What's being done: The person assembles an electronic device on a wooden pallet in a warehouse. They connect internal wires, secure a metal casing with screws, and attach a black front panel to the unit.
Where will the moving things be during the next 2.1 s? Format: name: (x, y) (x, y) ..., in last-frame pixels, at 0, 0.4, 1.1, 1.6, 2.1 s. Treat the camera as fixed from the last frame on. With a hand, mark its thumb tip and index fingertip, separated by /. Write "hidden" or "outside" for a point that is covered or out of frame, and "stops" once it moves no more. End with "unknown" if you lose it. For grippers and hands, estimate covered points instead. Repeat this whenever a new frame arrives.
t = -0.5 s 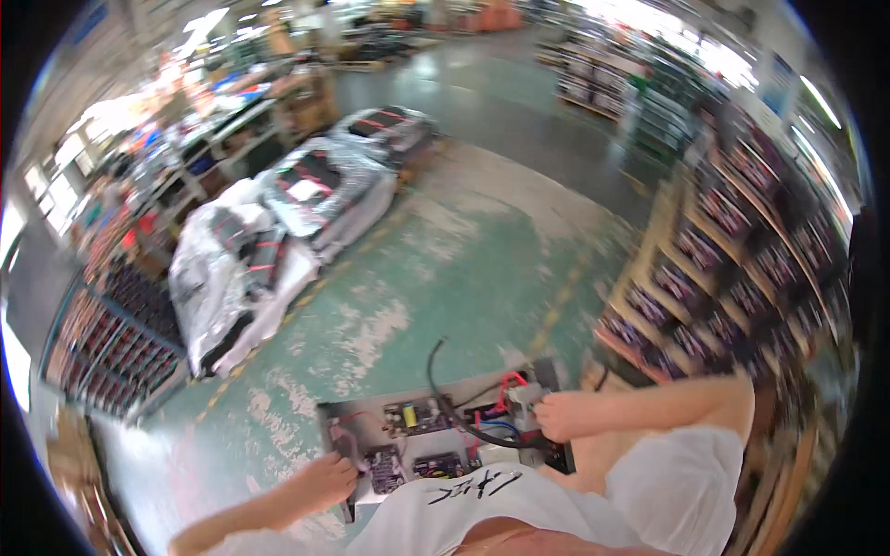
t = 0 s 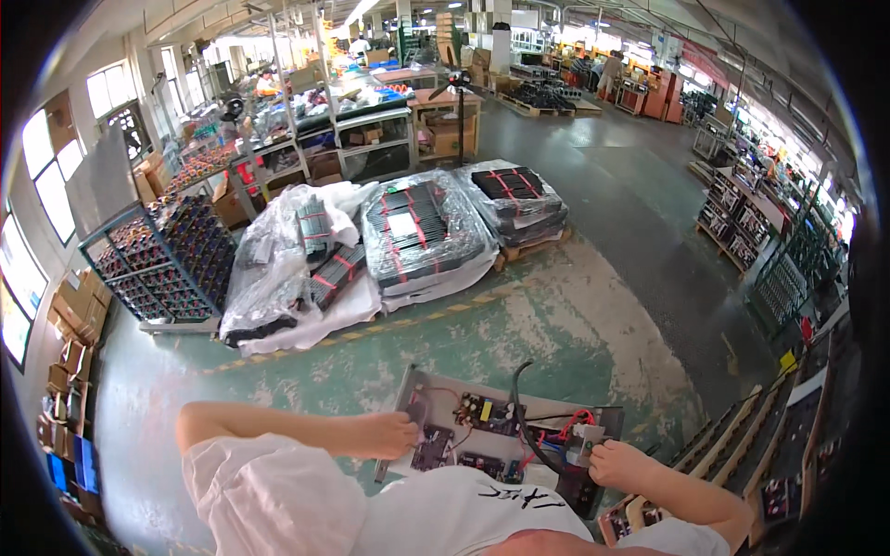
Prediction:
open electronic chassis with circuit boards and wires: (498, 442) (601, 316) (682, 230) (710, 209) (727, 208)
left hand: (391, 452)/(394, 448) (541, 304)/(543, 301) (648, 214)/(648, 215) (682, 190)/(683, 191) (706, 189)/(707, 190)
right hand: (604, 480)/(604, 476) (669, 383)/(670, 382) (721, 270)/(722, 271) (738, 241)/(737, 241) (749, 233)/(749, 234)

